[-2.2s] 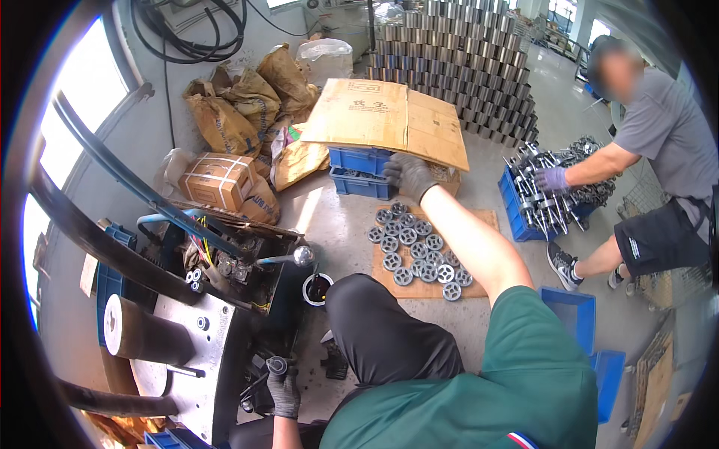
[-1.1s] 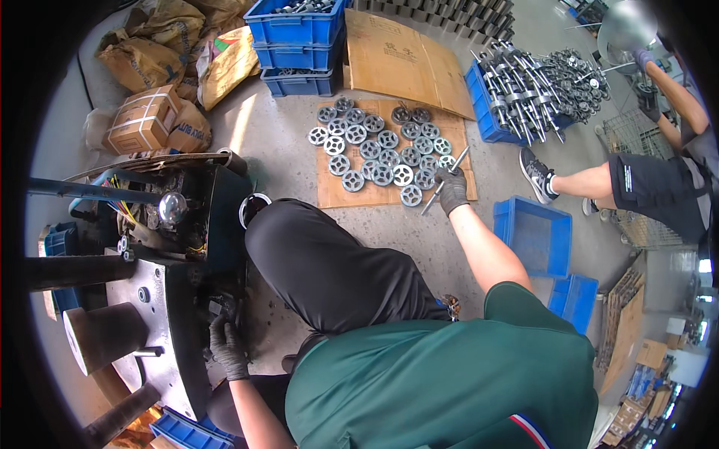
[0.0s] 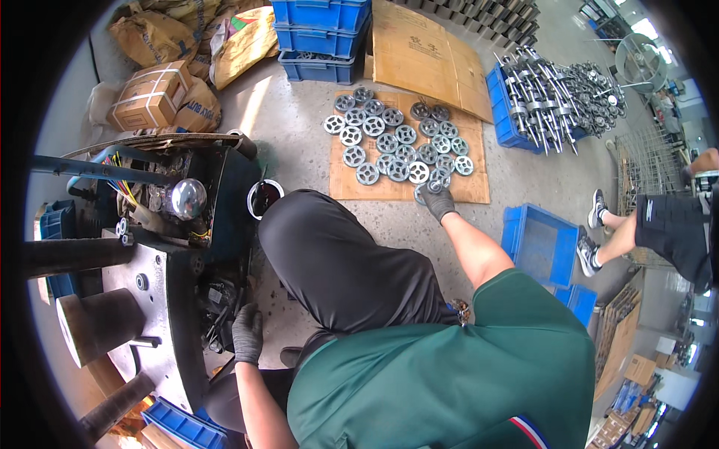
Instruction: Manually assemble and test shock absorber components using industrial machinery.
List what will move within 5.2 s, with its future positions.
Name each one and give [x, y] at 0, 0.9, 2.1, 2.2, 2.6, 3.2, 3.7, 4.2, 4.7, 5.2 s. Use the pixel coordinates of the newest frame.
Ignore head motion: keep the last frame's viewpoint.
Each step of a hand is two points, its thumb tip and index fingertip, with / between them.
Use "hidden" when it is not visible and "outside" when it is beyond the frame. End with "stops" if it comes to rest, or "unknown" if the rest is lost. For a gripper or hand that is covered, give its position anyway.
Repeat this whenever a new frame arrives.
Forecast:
steel shaft with collar: [436, 185] [461, 157] [193, 324] [194, 317] [193, 318] [192, 330] [178, 327] [153, 338] hidden hidden
spoked metal gear wheel: [425, 194] [450, 196] [234, 366] [237, 362] [229, 355] [224, 365] [210, 353] [183, 360] [65, 328] [69, 313]
steel sleeve tube: [144, 342] [144, 342] [144, 345] [143, 341] [143, 339] [143, 344] [145, 333] [107, 331] hidden hidden
left hand: [259, 313]/[257, 303] [266, 321]/[264, 314] [225, 315]/[227, 310] [228, 311]/[231, 306] [221, 307]/[225, 306] [218, 318]/[224, 314] [203, 314]/[209, 311] [179, 329]/[177, 327] [54, 313]/[55, 317] [55, 293]/[56, 294]
right hand: [423, 187]/[430, 185] [438, 182]/[438, 183] [219, 333]/[192, 313] [186, 319]/[162, 303] [190, 207]/[186, 173] [200, 224]/[191, 192] [197, 225]/[191, 191] [170, 209]/[166, 180] [171, 200]/[174, 188] [184, 213]/[197, 194]

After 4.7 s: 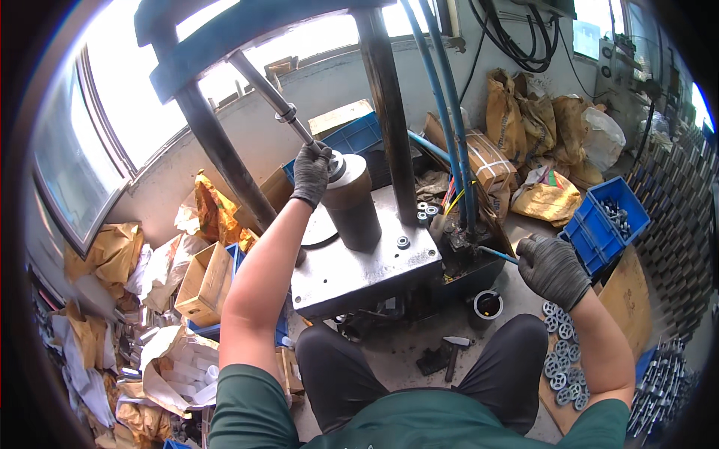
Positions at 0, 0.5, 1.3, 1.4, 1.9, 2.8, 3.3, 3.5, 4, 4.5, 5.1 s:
steel shaft with collar: [300, 129] [312, 117] [317, 122] [315, 123] [316, 121] [313, 119] [316, 123] [316, 123] [318, 121] [324, 122] [325, 121]
steel sleeve tube: [257, 81] [296, 65] [306, 61] [304, 61] [299, 58] [297, 59] [298, 58] [299, 59] [301, 61] [316, 72] [321, 69]
blue lever with chrome ball knob: [511, 258] [503, 257] [507, 271] [506, 272] [507, 281] [501, 250] [507, 279] [507, 274] [507, 283] [505, 220] [503, 281]
left hand: [329, 149]/[326, 149] [335, 146]/[333, 146] [312, 88]/[314, 87] [312, 91]/[315, 88] [309, 95]/[313, 92] [310, 85]/[315, 84] [312, 87]/[315, 88] [313, 89]/[315, 88] [315, 95]/[315, 93] [333, 138]/[336, 144] [335, 138]/[337, 144]
right hand: [523, 259]/[524, 256] [521, 270]/[522, 269] [523, 301]/[521, 293] [524, 306]/[521, 299] [520, 327]/[526, 324] [521, 246]/[516, 234] [523, 326]/[524, 319] [525, 316]/[523, 307] [523, 331]/[529, 329] [519, 164]/[514, 151] [521, 335]/[525, 331]

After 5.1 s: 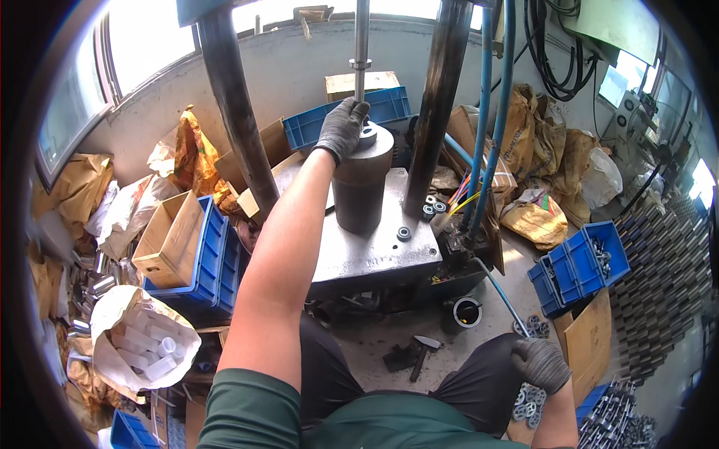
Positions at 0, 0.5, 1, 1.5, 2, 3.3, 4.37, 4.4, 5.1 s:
steel shaft with collar: [359, 82] [358, 87] [357, 96] [358, 101] [358, 105] [351, 108] [351, 109] [349, 107] [364, 108]
spoked metal gear wheel: [362, 134] [358, 134] [357, 135] [360, 135] [359, 134] [352, 133] [349, 134] [347, 132] [344, 131]
steel sleeve tube: [362, 28] [360, 38] [358, 47] [360, 50] [360, 53] [351, 58] [349, 53] [347, 52] [361, 54]
blue lever with chrome ball knob: [503, 299] [505, 299] [503, 297] [506, 296] [507, 288] [509, 291] [511, 228] stops
left hand: [365, 103]/[363, 110] [356, 96]/[362, 110] [349, 96]/[359, 109] [353, 106]/[360, 114] [350, 112]/[358, 115] [348, 115]/[355, 117] [341, 91]/[352, 99] [338, 90]/[350, 98] [403, 249]/[401, 230]
right hand: [515, 355]/[517, 352] [518, 351]/[521, 350] [519, 350]/[522, 349] [521, 351]/[519, 342] [529, 341]/[521, 332] [531, 337]/[522, 327] [534, 155]/[537, 162] [535, 156]/[537, 161] [536, 165]/[534, 163]

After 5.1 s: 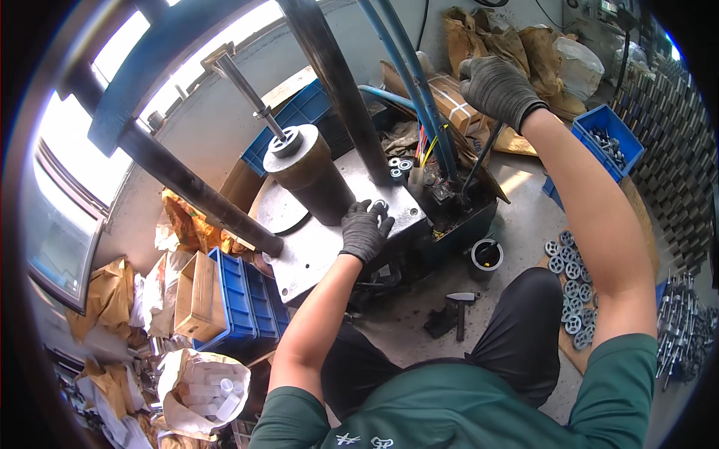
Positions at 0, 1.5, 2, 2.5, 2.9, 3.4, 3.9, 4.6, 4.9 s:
steel shaft with collar: [271, 122] [262, 122] [259, 125] [243, 127] [263, 111] [265, 107] [279, 95] [276, 100] [281, 97]
spoked metal gear wheel: [284, 143] [285, 144] [281, 135] [267, 130] [279, 119] [280, 118] [291, 109] [295, 110] [299, 106]
steel sleeve tube: [240, 83] [234, 80] [205, 94] [169, 115] [194, 84] [200, 72] [241, 35] [230, 45] [235, 40]
blue lever with chrome ball knob: [485, 152] [519, 211] [519, 211] [519, 211] [510, 207] [483, 153] [486, 174] [502, 211] [510, 232]
small ball bearing: [380, 207] hidden [326, 161] [304, 140] stops
left hand: [389, 220]/[380, 203] [260, 93]/[256, 100] [235, 108]/[254, 117] [205, 117]/[229, 114] [224, 97]/[246, 100] [228, 89]/[249, 98] [262, 58]/[278, 75] [256, 66]/[277, 79] [259, 64]/[281, 78]
right hand: [466, 80]/[467, 79] [408, 262]/[407, 252] [326, 173]/[324, 164] [361, 199]/[357, 188] [526, 221]/[532, 209] [449, 85]/[450, 66] [483, 126]/[490, 117] [528, 251]/[520, 235] [535, 287]/[536, 279]

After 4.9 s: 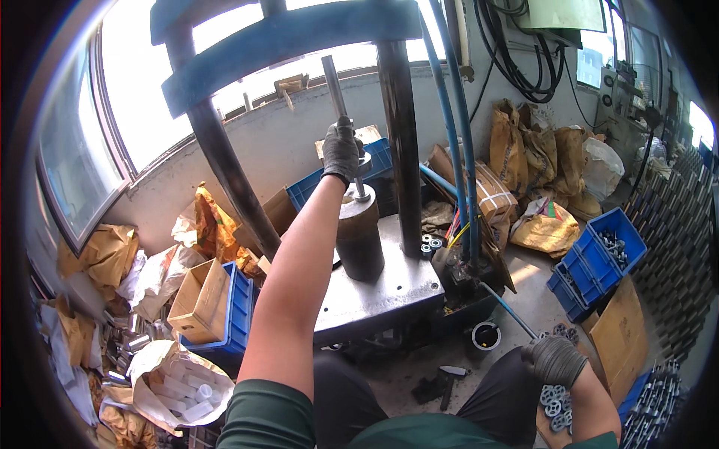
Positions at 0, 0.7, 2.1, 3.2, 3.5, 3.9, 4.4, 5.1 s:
steel shaft with collar: [352, 152] [352, 149] [350, 153] [353, 151] [352, 150] [351, 150] [360, 249] [392, 312]
spoked metal gear wheel: [359, 164] [360, 164] [358, 166] [361, 165] [361, 165] [359, 164] [379, 256] [408, 324]
steel sleeve tube: [335, 86] [333, 85] [332, 85] [338, 88] [338, 91] [336, 91] [291, 215] [346, 278]
blue lever with chrome ball knob: [513, 315] [517, 312] [510, 306] [513, 309] [511, 307] [508, 260] [505, 255] [519, 296]
small ball bearing: [362, 198] [362, 198] [362, 198] [362, 198] [362, 198] [359, 197] [416, 275] [445, 346]
left hand: [341, 114]/[354, 134] [344, 113]/[353, 132] [344, 114]/[353, 130] [346, 115]/[354, 130] [346, 115]/[353, 130] [345, 114]/[354, 130] [314, 227]/[347, 232] [369, 294]/[383, 302]
right hand: [528, 363]/[529, 357] [533, 356]/[530, 348] [529, 343]/[527, 337] [532, 350]/[528, 344] [532, 346]/[529, 340] [526, 203]/[525, 198] [521, 197]/[520, 184] [561, 302]/[574, 285]

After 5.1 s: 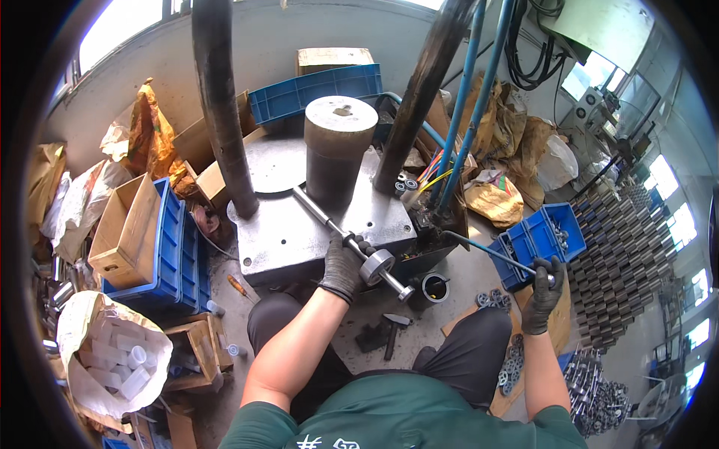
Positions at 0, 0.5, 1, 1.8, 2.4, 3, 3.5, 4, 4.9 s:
steel shaft with collar: [359, 250] [391, 295] [497, 305] [543, 405] hidden hidden hidden hidden hidden
spoked metal gear wheel: [376, 266] [402, 325] [491, 334] [547, 402] hidden hidden hidden hidden hidden
steel sleeve tube: [311, 205] [300, 217] stops
left hand: [334, 227]/[351, 238] [387, 270]/[396, 287] [383, 295]/[382, 293] [343, 318]/[338, 312] [355, 306]/[352, 304] [236, 346]/[234, 344] outside outside outside
right hand: [534, 269]/[546, 257] [400, 309]/[393, 309] [511, 333]/[487, 321] [528, 410]/[524, 416] [487, 388]/[486, 387] [486, 313]/[483, 312] [453, 270]/[454, 273] [456, 277]/[458, 277] [468, 277]/[469, 280]

